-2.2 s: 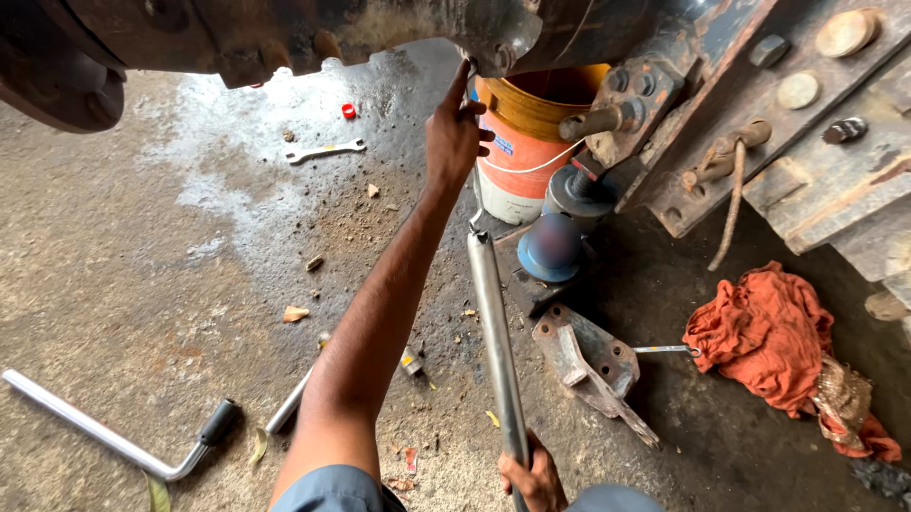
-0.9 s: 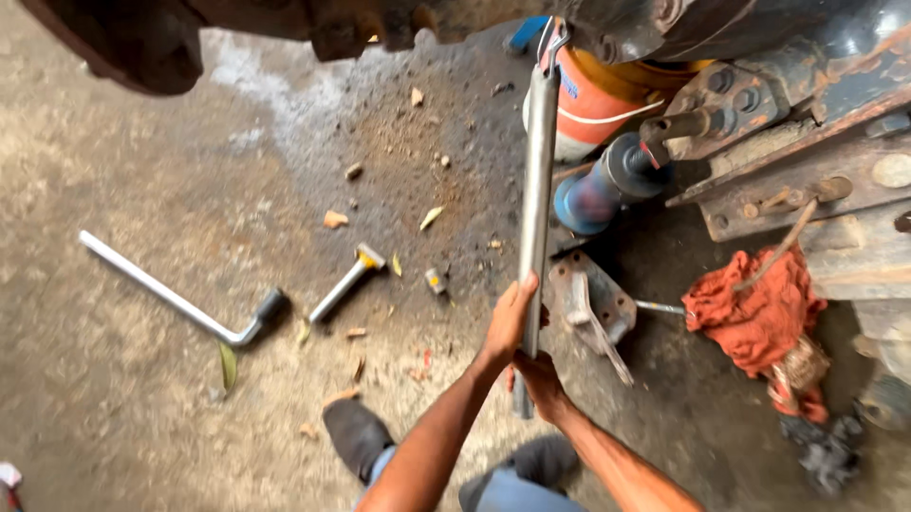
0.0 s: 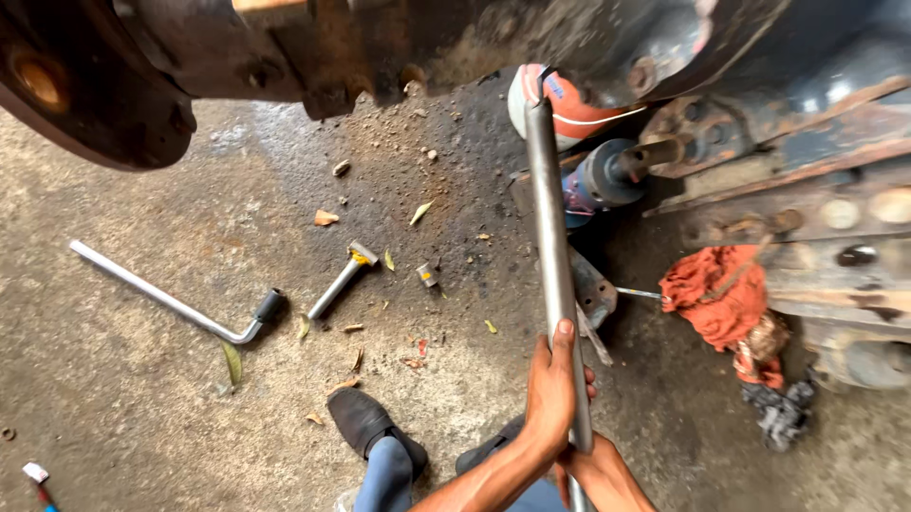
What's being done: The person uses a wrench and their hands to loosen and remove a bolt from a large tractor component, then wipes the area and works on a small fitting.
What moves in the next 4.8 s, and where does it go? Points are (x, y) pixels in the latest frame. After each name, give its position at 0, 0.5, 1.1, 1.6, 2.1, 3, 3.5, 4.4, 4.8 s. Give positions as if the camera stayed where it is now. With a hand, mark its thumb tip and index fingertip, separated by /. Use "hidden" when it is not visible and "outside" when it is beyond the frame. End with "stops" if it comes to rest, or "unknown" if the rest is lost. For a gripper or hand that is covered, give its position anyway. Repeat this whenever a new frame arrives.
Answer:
long steel pipe: (561, 306) (664, 326) (782, 371) (601, 344) (469, 249) stops
offset ring wrench with yellow label: (542, 85) (550, 79) (566, 114) (609, 124) (587, 133) (582, 164) (509, 147) (530, 116) (551, 190)
axle housing bolt: hidden hidden hidden hidden hidden (546, 117) (541, 92) (541, 84) (553, 126)
left hand: (562, 324)/(575, 349) (722, 344)/(723, 346) (517, 99)/(545, 104) (568, 66)/(583, 72) (539, 93)/(546, 99) (534, 99)/(545, 105) (534, 104)/(539, 97) (537, 99)/(532, 117) (537, 104)/(551, 121)
right hand: (558, 450)/(559, 461) outside/(691, 468) outside/(695, 465) (608, 416)/(621, 376) (516, 271)/(517, 259) (603, 215)/(589, 220) (498, 156)/(500, 153) (487, 116)/(486, 125) (564, 224)/(561, 237)

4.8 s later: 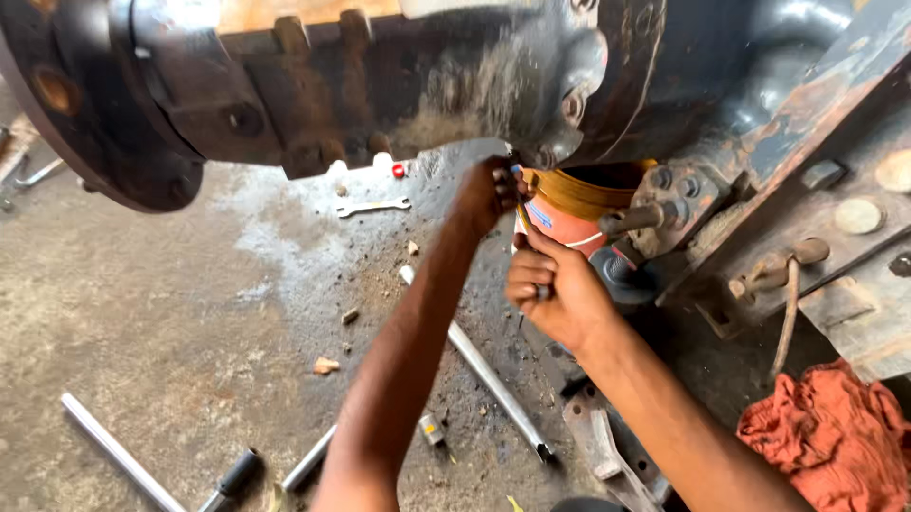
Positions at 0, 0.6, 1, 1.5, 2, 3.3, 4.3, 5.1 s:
offset ring wrench with yellow label: (524, 220) (474, 215) (492, 182) (501, 224) (475, 202) (513, 219) (500, 177) (521, 221)
axle housing bolt: (512, 155) (502, 148) (503, 152) (500, 148) (506, 159) (495, 148) (507, 166) (493, 148)
left hand: (503, 158)/(519, 170) (493, 148)/(499, 153) (491, 148)/(492, 146) (480, 153)/(490, 150) (493, 155)/(499, 150) (484, 149)/(495, 148) (490, 155)/(493, 145) (482, 153)/(498, 150)
right hand: (531, 227)/(530, 242) (471, 233)/(475, 241) (469, 198)/(477, 197) (488, 207)/(499, 210) (475, 196)/(480, 198) (487, 178)/(473, 190) (482, 174)/(478, 178) (488, 185)/(483, 203)

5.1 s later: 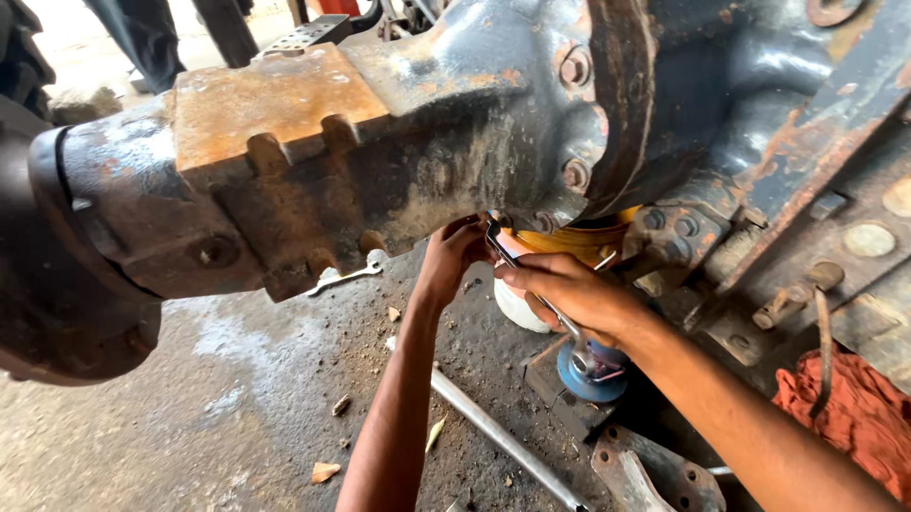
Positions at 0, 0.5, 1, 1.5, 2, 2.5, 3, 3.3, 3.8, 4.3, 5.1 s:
offset ring wrench with yellow label: (541, 296) (480, 248) (480, 268) (511, 291) (505, 293) (533, 305) (479, 257) (487, 271) (523, 304) (492, 249) (487, 272)
left hand: (479, 226)/(493, 219) (483, 221)/(488, 209) (482, 215)/(486, 204) (463, 208)/(474, 195) (493, 227)/(498, 217) (476, 223)/(490, 229) (480, 225)/(485, 214) (484, 217)/(487, 207) (474, 224)/(489, 218) (493, 225)/(490, 213) (486, 229)/(488, 220)
right hand: (508, 272)/(502, 288) (465, 263)/(464, 249) (482, 255)/(485, 250) (489, 261)/(492, 246) (490, 271)/(493, 263) (498, 266)/(485, 279) (473, 253)/(473, 254) (483, 263)/(490, 259) (491, 270)/(488, 277) (478, 252)/(475, 252) (480, 269)/(488, 271)

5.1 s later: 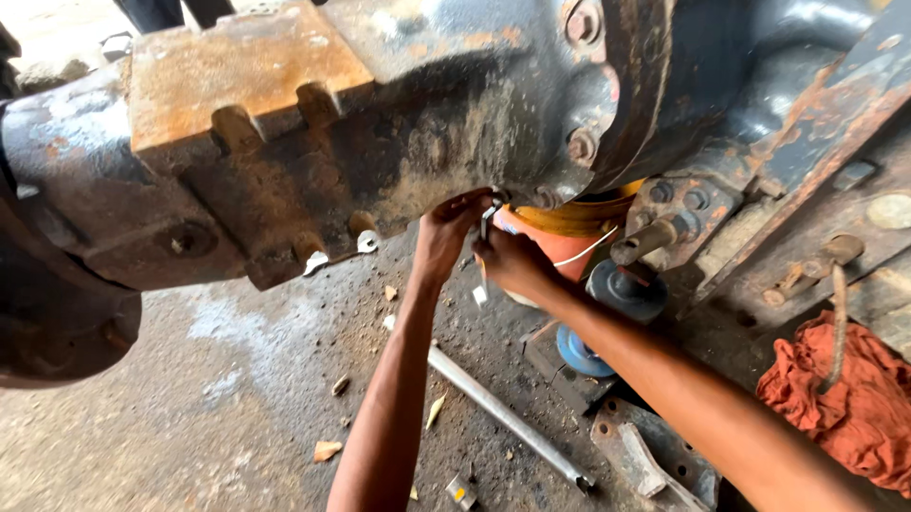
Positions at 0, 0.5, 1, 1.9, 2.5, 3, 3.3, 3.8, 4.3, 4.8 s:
offset ring wrench with yellow label: (483, 249) (532, 261) (473, 262) (510, 270) (538, 276) (489, 265) (492, 271) (496, 281) (529, 334) (490, 294)
left hand: (481, 203)/(484, 192) (476, 199)/(487, 194) (464, 206)/(470, 204) (478, 208)/(482, 191) (475, 205)/(487, 193) (481, 207)/(487, 196) (475, 203)/(477, 190) (475, 191)/(480, 193) (503, 202)/(497, 195) (493, 192)/(497, 208)
right hand: (475, 246)/(484, 248) (506, 235)/(487, 254) (463, 259)/(470, 265) (462, 205)/(451, 209) (515, 249)/(495, 261) (479, 258)/(484, 270) (451, 223)/(448, 220) (485, 266)/(491, 248) (507, 320)/(502, 319) (478, 286)/(480, 292)

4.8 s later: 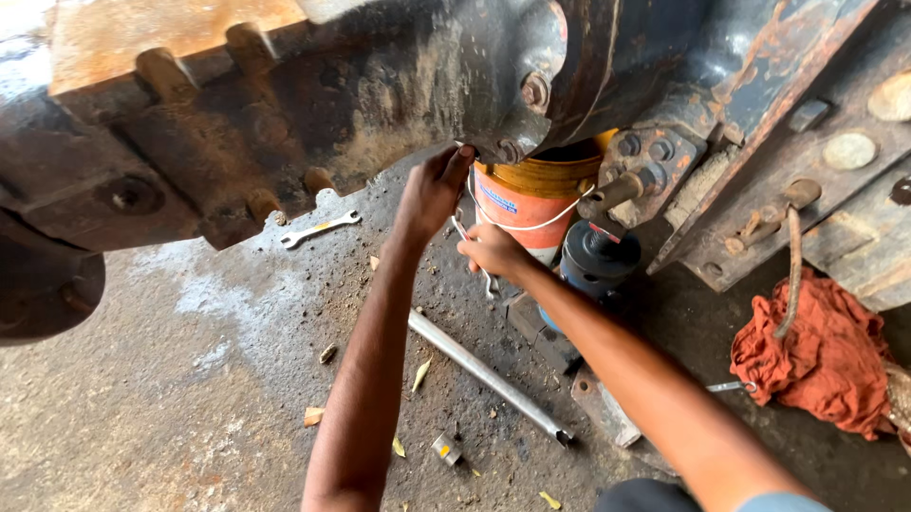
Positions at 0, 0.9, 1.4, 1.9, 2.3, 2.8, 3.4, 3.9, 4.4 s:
offset ring wrench with yellow label: (474, 256) (479, 260) (484, 256) (486, 259) (484, 258) (485, 255) (488, 257) (492, 267) (501, 261)
left hand: (467, 146)/(474, 164) (481, 155)/(471, 155) (478, 161)/(466, 152) (480, 160)/(467, 151) (474, 155)/(461, 151) (474, 163)/(460, 151) (481, 154)/(468, 151) (470, 148)/(462, 153) (472, 149)/(461, 155)
right hand: (461, 248)/(465, 254) (468, 255)/(469, 250) (473, 253)/(476, 244) (473, 251)/(477, 237) (473, 253)/(476, 240) (472, 250)/(477, 235) (475, 252)/(481, 237) (485, 268)/(486, 260) (496, 259)/(495, 258)

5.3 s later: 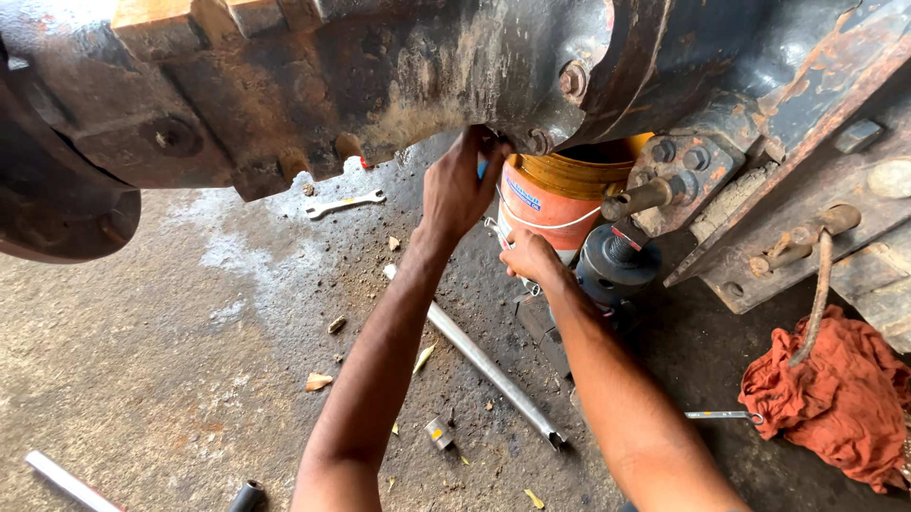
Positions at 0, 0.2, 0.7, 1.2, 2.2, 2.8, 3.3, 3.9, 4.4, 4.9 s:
left hand: (502, 148)/(488, 138) (502, 149)/(491, 140) (495, 139)/(491, 145) (500, 140)/(494, 147) (501, 150)/(489, 139) (495, 134)/(494, 153) (494, 139)/(487, 145) (497, 149)/(483, 147) (491, 132)/(493, 143) (504, 156)/(481, 136)

